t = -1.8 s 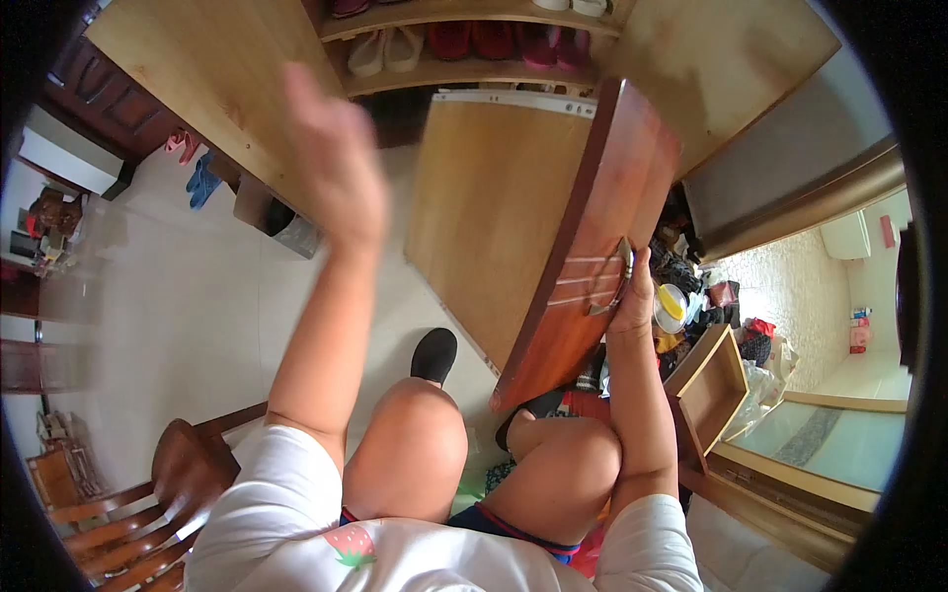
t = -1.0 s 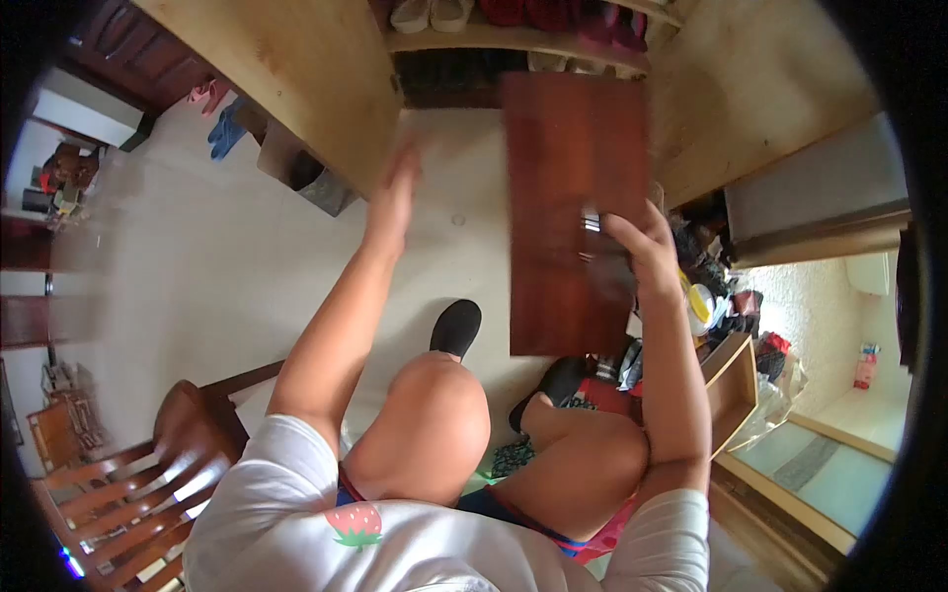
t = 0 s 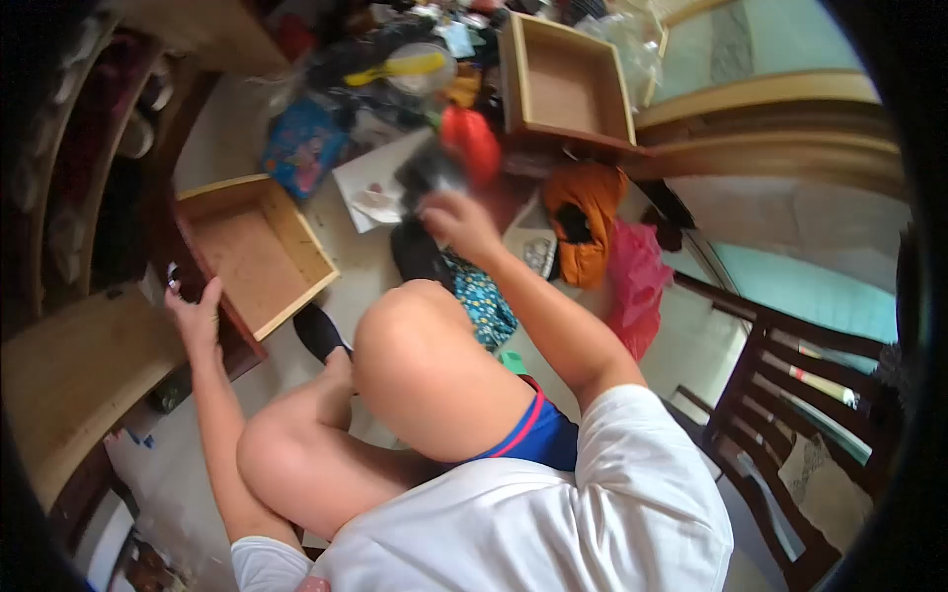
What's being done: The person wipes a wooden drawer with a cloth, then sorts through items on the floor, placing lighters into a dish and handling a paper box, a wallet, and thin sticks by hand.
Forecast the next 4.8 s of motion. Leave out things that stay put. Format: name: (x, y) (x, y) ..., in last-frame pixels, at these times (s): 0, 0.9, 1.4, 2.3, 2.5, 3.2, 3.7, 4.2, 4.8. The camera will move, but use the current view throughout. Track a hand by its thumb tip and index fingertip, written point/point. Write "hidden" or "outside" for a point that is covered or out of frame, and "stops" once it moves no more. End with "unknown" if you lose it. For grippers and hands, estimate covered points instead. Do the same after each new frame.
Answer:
wooden drawer with red-brown front: (249, 266) (241, 249) (249, 252) (220, 271) (214, 256) (213, 267) (225, 261) (222, 260) (209, 261)
cream cloth: (822, 488) (822, 488) (822, 488) (288, 217) (304, 220) (325, 205) (316, 228) (303, 256) (255, 235)
left hand: (215, 281)/(175, 280) (211, 264)/(177, 268) (216, 256)/(181, 265) (227, 284)/(174, 293) (224, 284)/(171, 282) (217, 286)/(168, 281) (227, 275)/(176, 272) (224, 280)/(176, 275) (218, 287)/(174, 286)
right hand: (427, 215)/(426, 207) (753, 329)/(758, 316) unknown

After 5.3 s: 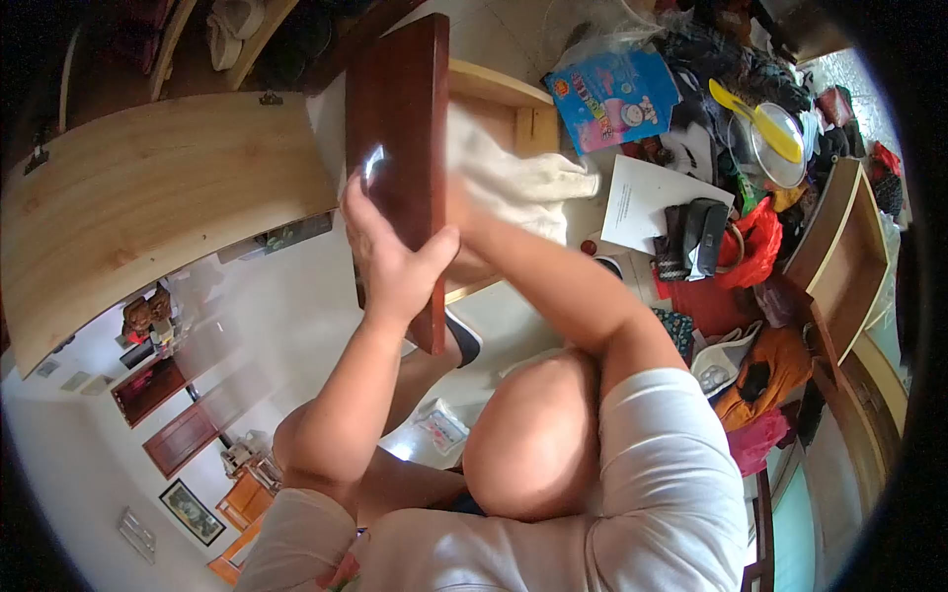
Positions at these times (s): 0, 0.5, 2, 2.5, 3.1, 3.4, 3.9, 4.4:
wooden drawer with red-brown front: (440, 178) (435, 170) (450, 224) (422, 299) (424, 295) (396, 286) (389, 279) (426, 263)
cream cloth: (511, 181) (491, 186) (551, 85) (515, 158) (578, 163) (543, 210) (556, 221) (561, 211)
left hand: (436, 227)/(369, 171) (430, 222)/(354, 174) (499, 281)/(402, 220) (448, 390)/(363, 352) (437, 402)/(357, 369) (409, 383)/(333, 348) (398, 366)/(324, 328) (454, 343)/(365, 293)
right hand: (400, 176)/(407, 137) (420, 185)/(384, 197) (496, 22)/(509, 33) (440, 167)/(452, 162) (554, 139)/(559, 138) (521, 205)/(511, 221) (528, 231)/(537, 236) (482, 240)/(482, 226)

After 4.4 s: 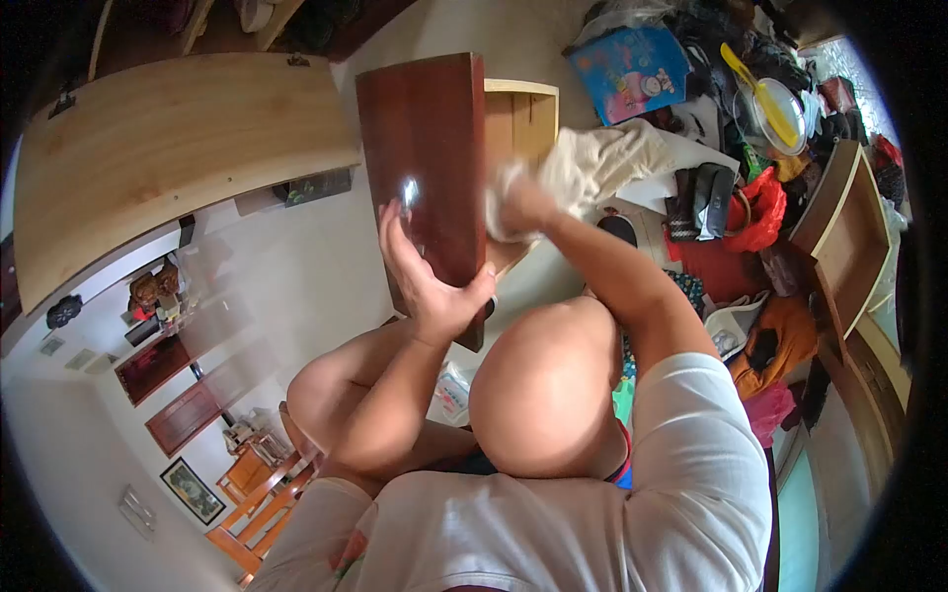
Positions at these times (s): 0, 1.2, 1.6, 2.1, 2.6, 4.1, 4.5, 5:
wooden drawer with red-brown front: (459, 185) (467, 169) (440, 165) (495, 101) (526, 126) (499, 158) (505, 156) (509, 167)
cream cloth: (578, 170) (519, 212) (472, 164) (557, 178) (642, 207) (588, 122) (688, 167) (627, 153)
left hand: (482, 266)/(399, 210) (444, 217)/(387, 165) (397, 182)/(396, 170) (505, 118)/(463, 135) (528, 98)/(497, 107) (442, 174)/(414, 135) (440, 174)/(418, 135) (454, 194)/(430, 151)
right hand: (503, 193)/(502, 180) (486, 252)/(480, 238) (469, 207)/(460, 167) (491, 255)/(492, 238) (659, 252)/(657, 214) (547, 159)/(557, 149) (684, 207)/(699, 196) (602, 196)/(618, 192)

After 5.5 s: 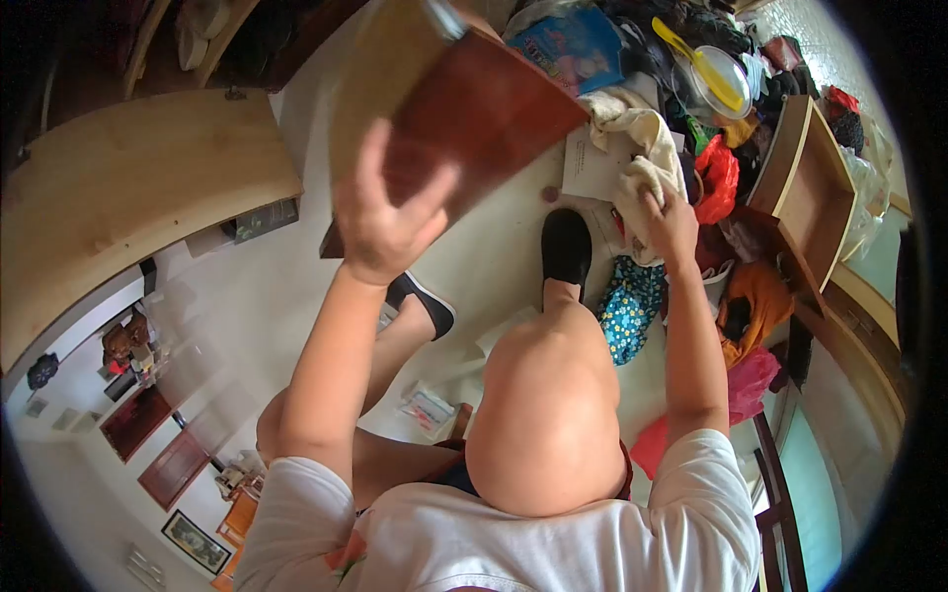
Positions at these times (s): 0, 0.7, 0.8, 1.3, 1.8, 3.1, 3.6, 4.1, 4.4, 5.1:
wooden drawer with red-brown front: (437, 126) (485, 153) (486, 150) (440, 160) (452, 162) (428, 192) (447, 178) (442, 174) (429, 176) (434, 175)
cream cloth: (640, 155) (659, 161) (678, 169) (671, 165) (663, 170) (568, 146) (558, 172) (539, 177) (494, 152) (514, 136)
left hand: (429, 203)/(448, 174) (473, 221)/(500, 197) (449, 216)/(473, 188) (428, 225)/(446, 195) (440, 238)/(462, 209) (364, 219)/(350, 183) (384, 198)/(379, 161) (367, 196)/(360, 155) (359, 196)/(349, 158) (361, 190)/(353, 152)
right hand: (646, 192)/(654, 184) (678, 204)/(686, 195) (704, 214)/(711, 203) (695, 219)/(704, 208) (670, 215)/(679, 206) (499, 158)/(506, 147) (503, 209)/(508, 201) (464, 217)/(456, 187) (428, 155)/(436, 130) (468, 151)/(462, 126)

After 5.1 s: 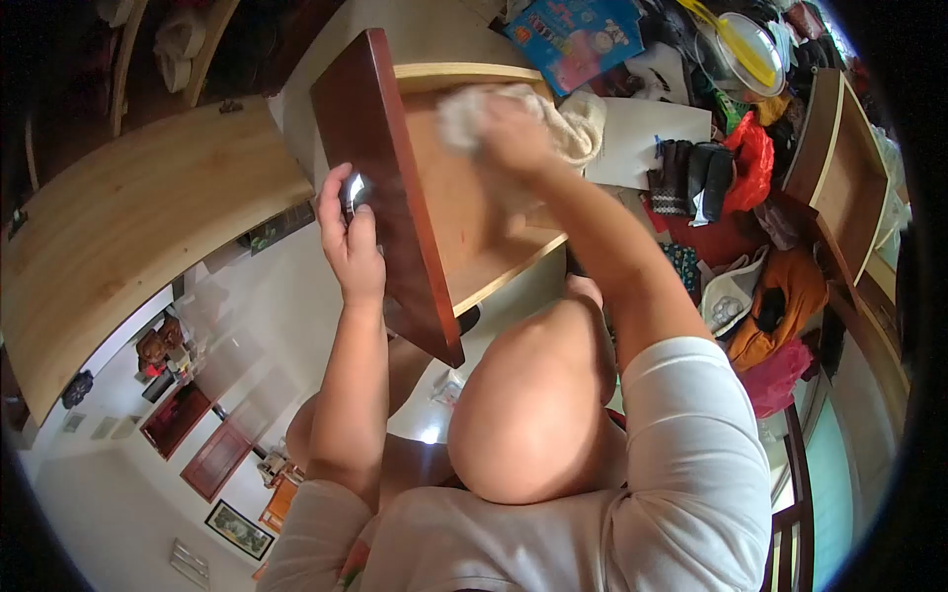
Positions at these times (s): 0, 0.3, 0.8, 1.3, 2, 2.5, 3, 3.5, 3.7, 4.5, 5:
wooden drawer with red-brown front: (437, 185) (442, 184) (442, 189) (353, 185) (443, 175) (392, 152) (428, 151) (438, 153) stops
cream cloth: (526, 126) (553, 193) (539, 190) (682, 255) (759, 388) (775, 385) stops
black wallet: (708, 181) (708, 181) (708, 181) (708, 181) (708, 181) (706, 186) (716, 208) (638, 220) (634, 233) (675, 235) (664, 235)
left hand: (361, 208)/(347, 168) (361, 208)/(351, 168) (368, 208)/(356, 172) (347, 238)/(327, 194) (420, 212)/(437, 172) (301, 221)/(308, 204) (374, 232)/(382, 221) (639, 225)/(633, 222) (635, 240)/(636, 239) (643, 245)/(637, 212) (630, 244)/(620, 209)
right hand: (478, 142)/(470, 115) (506, 227)/(512, 210) (499, 255)/(518, 251) (698, 290)/(711, 285) (747, 428)/(758, 427) (711, 219)/(729, 201) (714, 227)/(720, 218) (662, 245)/(672, 230) (663, 245)/(667, 235) (701, 245)/(694, 239) (687, 238)/(682, 235)

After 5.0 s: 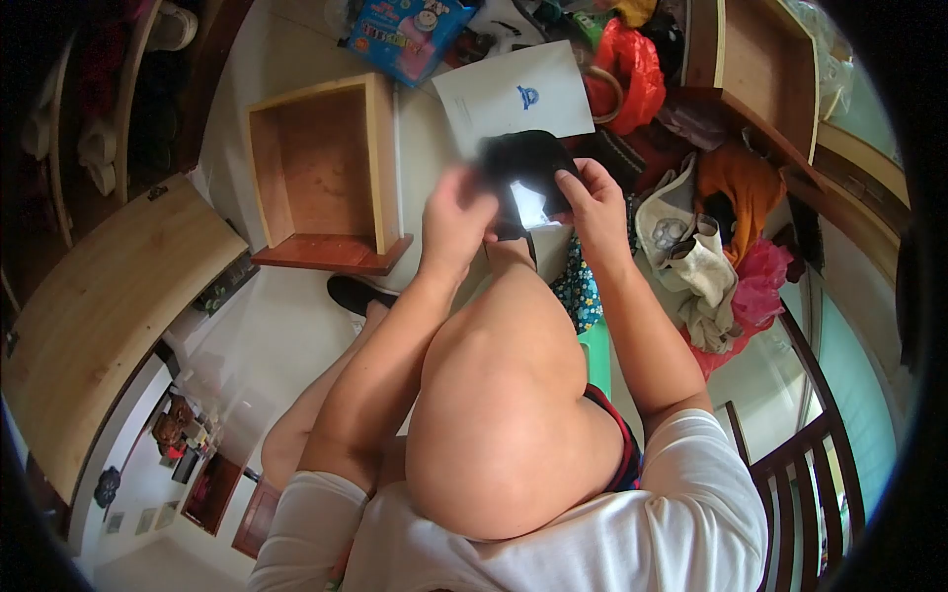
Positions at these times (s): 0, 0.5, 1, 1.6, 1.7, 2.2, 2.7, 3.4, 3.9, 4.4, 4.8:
black wallet: (526, 178) (535, 187) (571, 257) stops
dark striped wallet: (610, 157) (610, 157) (609, 166) (626, 217) (630, 232) (630, 232) (630, 232) (630, 232) hidden hidden hidden
red lighter: (554, 160) (554, 160) (554, 160) (554, 160) (555, 165) (563, 208) (590, 189) (524, 202) (426, 238) (427, 258) (421, 255)
white paper booklet with blue logo: (512, 98) (512, 98) (512, 98) (512, 98) (512, 98) (512, 98) (512, 98) (512, 98) (517, 115) (581, 196) (572, 194)
left hand: (495, 200)/(480, 169) (518, 228)/(530, 202) (469, 253)/(472, 232) (452, 279)/(453, 259) (462, 282)/(463, 262) (461, 284)/(462, 263) (468, 283)/(470, 262) (479, 245)/(476, 218) (422, 222)/(431, 215) (427, 243)/(434, 239) (430, 245)/(433, 241)
right hand: (560, 171)/(556, 170) (559, 185)/(559, 181) (627, 184)/(632, 166) (594, 185)/(593, 178) (552, 161)/(554, 150) (570, 192)/(564, 168) (616, 157)/(576, 184) (541, 159)/(514, 155) (493, 124)/(486, 79) (604, 177)/(601, 152) (507, 53)/(530, 24)

